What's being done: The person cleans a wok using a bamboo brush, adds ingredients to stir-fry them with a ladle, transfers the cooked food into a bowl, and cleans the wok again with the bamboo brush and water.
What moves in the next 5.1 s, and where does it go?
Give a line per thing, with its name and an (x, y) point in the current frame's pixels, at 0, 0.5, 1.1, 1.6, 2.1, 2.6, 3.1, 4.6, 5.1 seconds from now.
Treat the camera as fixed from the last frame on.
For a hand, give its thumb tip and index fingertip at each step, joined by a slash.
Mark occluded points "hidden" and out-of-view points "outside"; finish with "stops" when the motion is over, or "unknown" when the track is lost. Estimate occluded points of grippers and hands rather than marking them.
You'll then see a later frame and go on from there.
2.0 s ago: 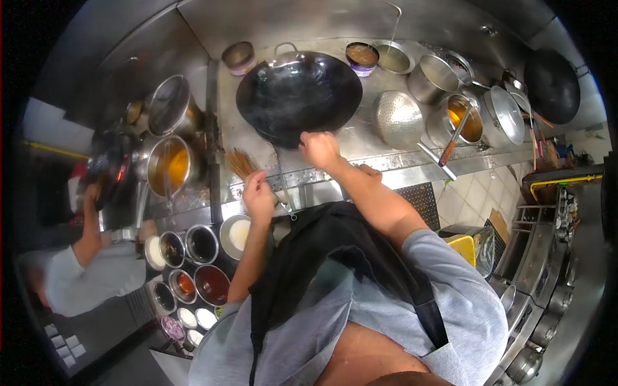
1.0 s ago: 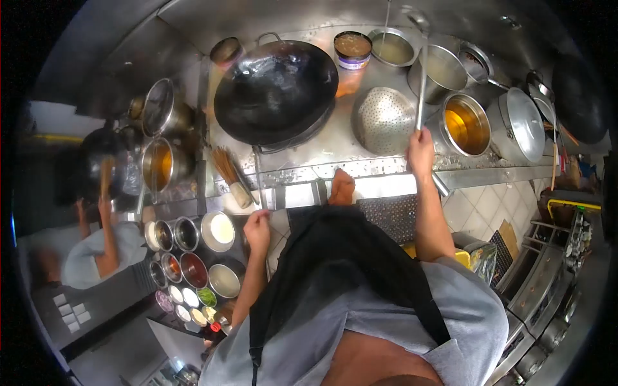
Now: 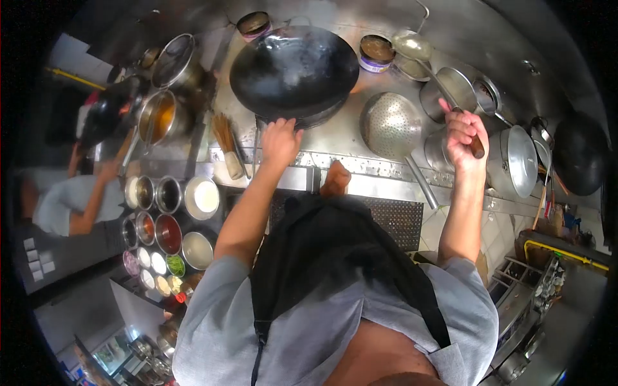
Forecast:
steel ladle with wooden handle: (440, 87) (351, 129) (430, 84) (429, 76) (403, 91) (333, 131) (460, 169) stops
bamboo brush: (227, 146) (227, 146) (227, 146) (227, 146) (226, 141) (227, 143) (205, 126) (293, 58) (293, 50)
left hand: (297, 131)/(293, 120) (292, 126)/(291, 122) (250, 225)/(250, 219) (249, 230)/(249, 224) (236, 167)/(222, 154) (238, 170)/(219, 153) (194, 152)/(201, 140) (288, 74)/(283, 70) (283, 73)/(283, 64)
right hand: (466, 113)/(442, 101) (390, 165)/(372, 157) (431, 116)/(434, 109) (442, 90)/(435, 85) (435, 120)/(409, 108) (347, 175)/(347, 163) (434, 188)/(438, 187) (280, 128)/(281, 129) (282, 128)/(283, 129)

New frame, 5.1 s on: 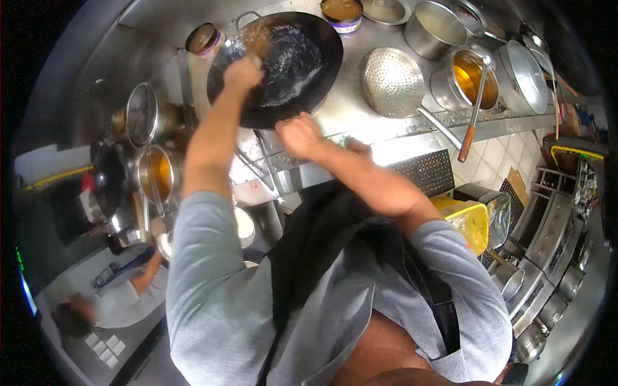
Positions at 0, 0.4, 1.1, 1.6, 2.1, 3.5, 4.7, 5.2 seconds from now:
black wok: (277, 69) (274, 68) (277, 74) (279, 87) (284, 63) (268, 68) stops
bamboo brush: (256, 46) (252, 95) (214, 88) (233, 167) (235, 173) stops
left hand: (258, 76)/(253, 67) (243, 114)/(246, 95) (209, 123)/(198, 105) (244, 186)/(228, 182) (250, 209)/(239, 198) (318, 283)/(317, 280) (310, 267)/(308, 263) (298, 161)/(294, 150)
right hand: (285, 135)/(286, 135) (281, 135)/(286, 135) (291, 141)/(296, 138) (280, 164)/(292, 160) (302, 138)/(313, 141) (354, 184)/(353, 187) (368, 153)/(362, 155) (469, 166)/(459, 163)

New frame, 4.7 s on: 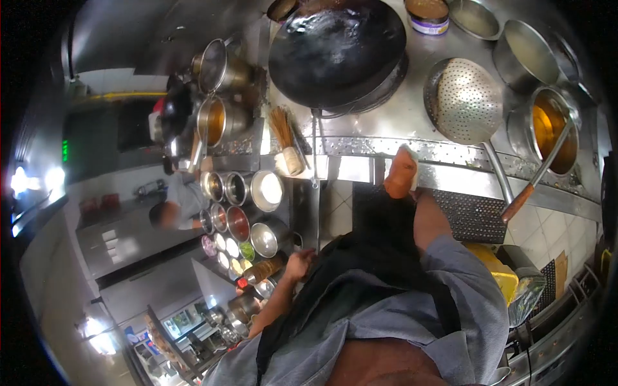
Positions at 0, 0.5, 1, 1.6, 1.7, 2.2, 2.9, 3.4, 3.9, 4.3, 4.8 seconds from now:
steel ladle with wooden handle: (547, 164) (547, 164) (549, 135) (483, 37) (475, 28) (467, 1) (480, 26) outside outside outside (461, 18)
bamboo brush: (287, 141) (287, 141) (287, 141) (287, 141) (287, 141) (287, 141) (287, 141) (281, 133) (264, 96) (266, 43) (264, 30)
left hand: (312, 255)/(313, 251) (321, 152)/(321, 140) (321, 129)/(323, 118) (300, 217)/(299, 210) (305, 221)/(305, 215) (314, 205)/(314, 198) (308, 208)/(309, 202) (289, 157)/(276, 149) (262, 122)/(253, 115) (260, 52)/(258, 48) (259, 36)/(255, 37)
right hand: (421, 170)/(416, 169) (515, 230)/(507, 222) (503, 172)/(503, 168) (479, 54)/(478, 56) (482, 38)/(481, 39) (479, 20)/(479, 22) (495, 29)/(498, 30) outside outside outside (462, 62)/(473, 55)

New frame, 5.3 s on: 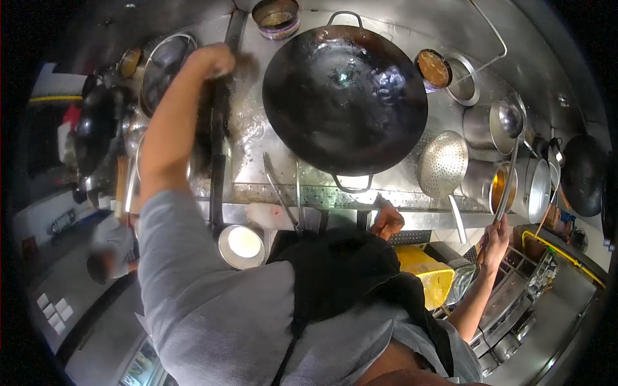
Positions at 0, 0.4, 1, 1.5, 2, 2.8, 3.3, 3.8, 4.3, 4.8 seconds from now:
steel ladle with wooden handle: (511, 174) (501, 170) (490, 153) (475, 115) (487, 115) (515, 132) (516, 205) (496, 202) stops
bamboo brush: (239, 67) (244, 109) (234, 127) (245, 196) (244, 201) (234, 71) (247, 76) (244, 75) (234, 161) (238, 207)
left hand: (224, 74)/(221, 73) (228, 118)/(232, 110) (231, 149)/(228, 145) (256, 233)/(237, 218) (260, 235)/(239, 223) (237, 90)/(220, 82) (237, 82)/(231, 78) (240, 92)/(234, 84) (236, 191)/(230, 181) (242, 232)/(230, 218)
right hand: (491, 226)/(500, 210) (486, 222)/(494, 205) (484, 194)/(488, 178) (470, 131)/(469, 131) (495, 131)/(494, 133) (509, 176)/(514, 161) (495, 228)/(503, 221) (477, 214)/(482, 209) (424, 206)/(425, 192) (289, 245)/(282, 228)

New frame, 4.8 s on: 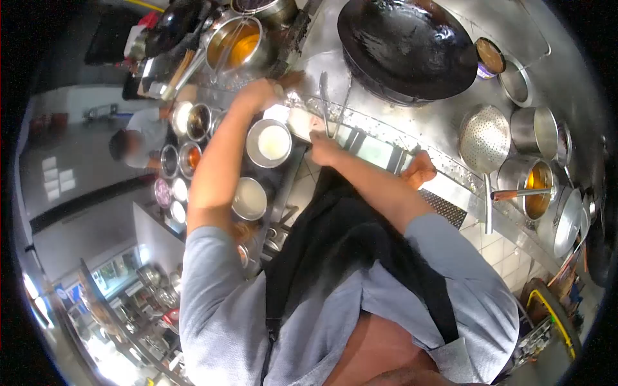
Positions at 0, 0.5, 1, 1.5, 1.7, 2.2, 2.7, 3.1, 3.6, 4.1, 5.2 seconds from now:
bamboo brush: (286, 84) (292, 69) (309, 29) (314, 65) (328, 85) (433, 133) (436, 147) (442, 163) (468, 184) (347, 119) (289, 81)
metal tongs: (334, 108) (335, 104) (377, 133) (451, 168) (449, 151) (466, 163) (475, 219) (478, 235) (477, 235) (471, 196) (456, 152)
left hand: (281, 94)/(275, 86) (285, 84)/(285, 76) (305, 43)/(305, 40) (306, 82)/(304, 75) (323, 104)/(318, 94) (415, 148)/(419, 129) (420, 157)/(424, 139) (428, 165)/(432, 158) (452, 177)/(460, 176) (334, 112)/(336, 109) (274, 80)/(277, 75)
right hand: (317, 148)/(316, 133) (322, 132)/(340, 109) (383, 170)/(395, 155) (422, 191)/(426, 196) (420, 173)/(428, 181) (433, 187)/(440, 194) (444, 239)/(450, 241) (448, 253)/(453, 257) (445, 253)/(451, 256) (439, 218)/(445, 225) (427, 178)/(435, 185)

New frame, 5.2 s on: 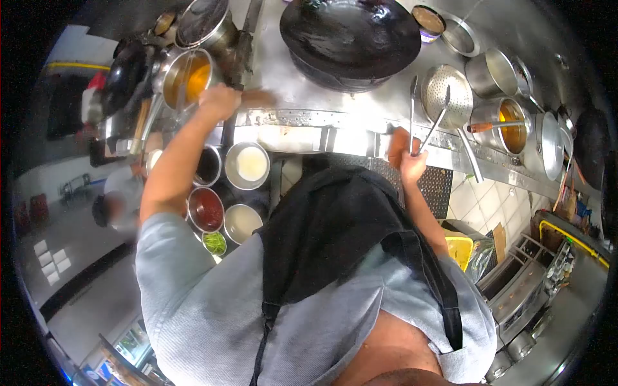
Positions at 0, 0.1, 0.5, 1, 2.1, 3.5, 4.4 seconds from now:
bamboo brush: (251, 98) (258, 83) (246, 104) (277, 85) (269, 75) (271, 110) (232, 111)
metal tongs: (425, 118) (419, 119) (427, 130) (431, 146) (443, 156) (435, 151) (382, 143)
left hand: (237, 101)/(238, 96) (240, 96)/(240, 92) (226, 115)/(233, 107) (265, 105)/(263, 101) (262, 89)/(260, 86) (257, 112)/(258, 110) (218, 121)/(220, 117)
right hand: (406, 150)/(416, 154) (403, 151)/(414, 156) (407, 160)/(419, 161) (416, 178)/(425, 176) (422, 187)/(432, 191) (418, 185)/(429, 190) (391, 178)/(401, 176)

